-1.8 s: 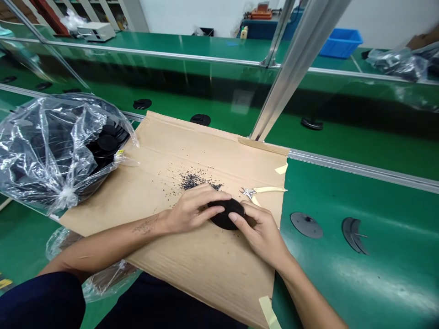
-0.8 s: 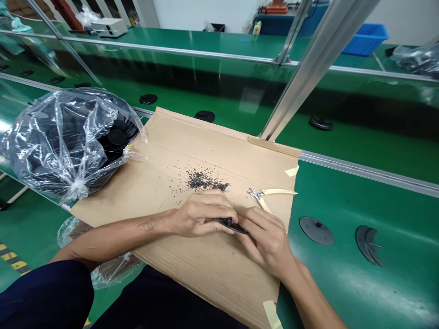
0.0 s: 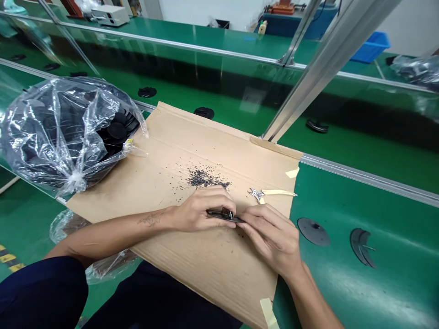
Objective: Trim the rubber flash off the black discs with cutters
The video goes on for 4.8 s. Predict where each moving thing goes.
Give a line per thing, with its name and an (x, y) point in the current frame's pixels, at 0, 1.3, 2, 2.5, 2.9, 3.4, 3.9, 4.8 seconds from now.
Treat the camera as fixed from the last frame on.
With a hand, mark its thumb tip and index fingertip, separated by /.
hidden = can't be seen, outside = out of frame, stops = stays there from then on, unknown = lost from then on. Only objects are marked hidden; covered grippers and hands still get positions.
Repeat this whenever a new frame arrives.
yellow-handled cutters: (265, 196) (268, 198) (252, 210) (251, 210) (252, 210) (254, 205) (250, 216) (257, 209)
black oval disc assembly: (226, 216) (225, 200) (222, 202) (222, 203) (222, 203) (223, 206) (228, 208) (234, 206)
left hand: (239, 227)/(235, 216) (233, 205)/(238, 197) (233, 210)/(234, 198) (234, 211)/(234, 200) (234, 210)/(235, 198) (232, 210)/(242, 194) (234, 212)/(233, 203) (224, 201)/(236, 198)
right hand: (241, 221)/(235, 219) (268, 204)/(259, 198) (250, 213)/(250, 198) (248, 211)/(252, 203) (248, 209)/(253, 205) (249, 206)/(255, 196) (245, 213)/(244, 207) (253, 208)/(255, 196)

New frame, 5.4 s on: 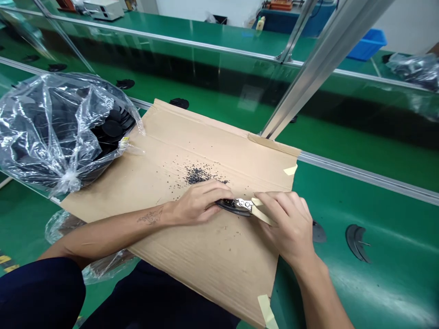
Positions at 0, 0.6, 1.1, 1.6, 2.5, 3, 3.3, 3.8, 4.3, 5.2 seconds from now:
yellow-handled cutters: (253, 207) (255, 212) (254, 205) (264, 193) (259, 196) stops
black oval disc assembly: (233, 207) (236, 211) (232, 207) (230, 207) (215, 113) stops
black curved layered piece: (294, 119) (294, 119) (294, 119) (294, 119) (294, 119) (294, 119) (285, 118) (278, 136) (249, 211) (239, 207)
left hand: (221, 200)/(236, 198) (225, 204)/(238, 205) (221, 206)/(240, 196) (226, 206)/(235, 199) (231, 112)/(230, 109) (279, 112)/(276, 107) (281, 113)/(277, 109) (258, 133)/(242, 133) (235, 206)/(235, 197) (229, 209)/(230, 205)
right hand: (254, 203)/(252, 195) (261, 201)/(258, 207) (260, 199)/(258, 199) (259, 196)/(267, 186) (248, 202)/(263, 191) (240, 204)/(260, 192) (237, 205)/(259, 192) (258, 200)/(261, 188) (244, 215)/(242, 218) (240, 210)/(251, 229)

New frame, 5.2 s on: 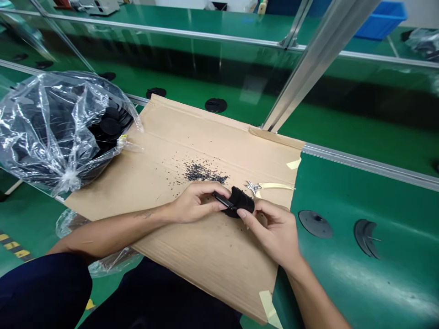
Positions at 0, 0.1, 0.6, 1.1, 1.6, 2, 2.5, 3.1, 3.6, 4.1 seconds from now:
black curved layered piece: (238, 202) (238, 202) (238, 202) (234, 210) (236, 212) (240, 199) (234, 196) (238, 202) (238, 203) (230, 207)
left hand: (229, 204)/(230, 200) (228, 205)/(230, 202) (228, 206)/(234, 195) (225, 198)/(228, 197) (225, 197)/(225, 201) (226, 202)/(229, 194) (226, 191)/(226, 188) (223, 193)/(220, 200) (220, 197)/(222, 198) (229, 209)/(229, 203)
right hand: (240, 206)/(252, 225) (240, 206)/(256, 226) (240, 206)/(252, 226) (244, 195)/(251, 231) (247, 193)/(241, 229) (243, 202)/(245, 214) (250, 208)/(239, 189) (244, 204)/(244, 187) (243, 202)/(242, 188) (235, 207)/(231, 200)

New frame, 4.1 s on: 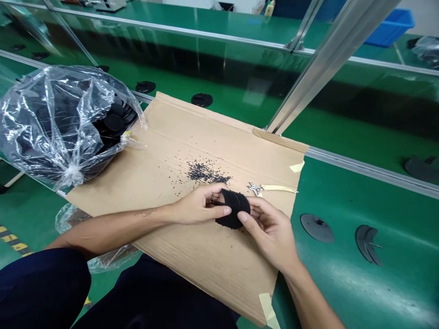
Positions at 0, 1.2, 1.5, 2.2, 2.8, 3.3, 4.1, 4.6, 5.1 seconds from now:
black curved layered piece: (233, 208) (249, 203) (253, 204) (252, 207) (251, 202) (252, 202) (242, 207) (241, 206) (238, 212)
black oval disc: hidden (118, 122) (153, 116) (227, 193) (223, 184) (225, 190) (228, 199) (225, 197) (231, 210)
left hand: (232, 210)/(231, 204) (122, 116)/(126, 123) (148, 108)/(145, 132) (234, 197)/(230, 180) (230, 182)/(223, 180) (229, 190)/(225, 189) (227, 199)/(240, 181) (227, 197)/(238, 182) (230, 207)/(243, 194)
right hand: (239, 209)/(234, 201) (253, 198)/(249, 201) (255, 198)/(250, 200) (252, 201)/(250, 202) (252, 196)/(252, 197) (250, 198)/(249, 198) (241, 202)/(239, 202) (239, 203)/(239, 203) (234, 208)/(236, 214)

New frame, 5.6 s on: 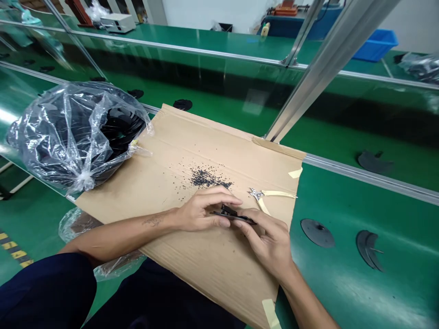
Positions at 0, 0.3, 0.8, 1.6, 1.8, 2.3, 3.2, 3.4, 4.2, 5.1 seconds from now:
yellow-handled cutters: (265, 196) (265, 196) (265, 196) (265, 196) (264, 196) (262, 196) (250, 212) (253, 205) (242, 224) (252, 215)
black curved layered piece: (233, 215) (229, 217) (230, 218) (225, 211) (222, 205) (219, 203) (222, 208) (220, 209) (225, 208) (227, 211)
black oval disc: (232, 217) (229, 218) (230, 220) (225, 213) (222, 206) (219, 204) (222, 209) (220, 210) (225, 210) (227, 213)
left hand: (232, 224)/(245, 205) (236, 223)/(244, 211) (237, 228)/(243, 214) (235, 215)/(240, 206) (233, 208)/(234, 199) (233, 208)/(233, 200) (235, 217)/(233, 205) (234, 216)/(235, 204) (231, 211)/(235, 206) (229, 213)/(237, 207)
right hand: (237, 218)/(231, 213) (241, 218)/(229, 212) (238, 219)/(227, 213) (246, 208)/(249, 190) (257, 202)/(267, 185) (263, 201)/(256, 189) (244, 212)/(248, 207) (246, 205)/(252, 198) (243, 216)/(237, 211) (250, 209)/(246, 204)

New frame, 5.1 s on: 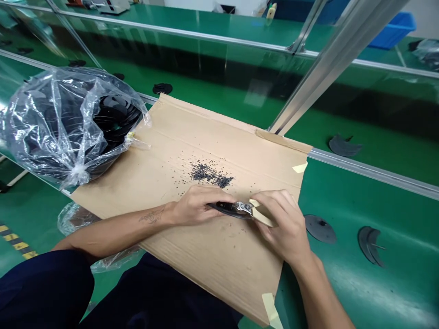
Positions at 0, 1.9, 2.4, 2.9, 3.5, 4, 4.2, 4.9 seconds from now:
yellow-handled cutters: (254, 211) (259, 189) stops
black curved layered piece: (230, 209) (237, 201) (229, 199) (242, 150) (233, 111) (227, 108) stops
black oval disc: (230, 211) (237, 202) (229, 199) (242, 151) (233, 111) (227, 108) stops
black curved layered piece: (344, 146) (344, 146) (344, 146) (344, 146) (344, 146) (344, 146) (344, 146) (332, 129)
left hand: (231, 210)/(239, 203) (234, 183)/(249, 198) (240, 197)/(242, 200) (239, 147)/(242, 149) (245, 112)/(244, 105) (284, 153)/(271, 151) (342, 159)/(329, 157) (333, 128)/(333, 127)

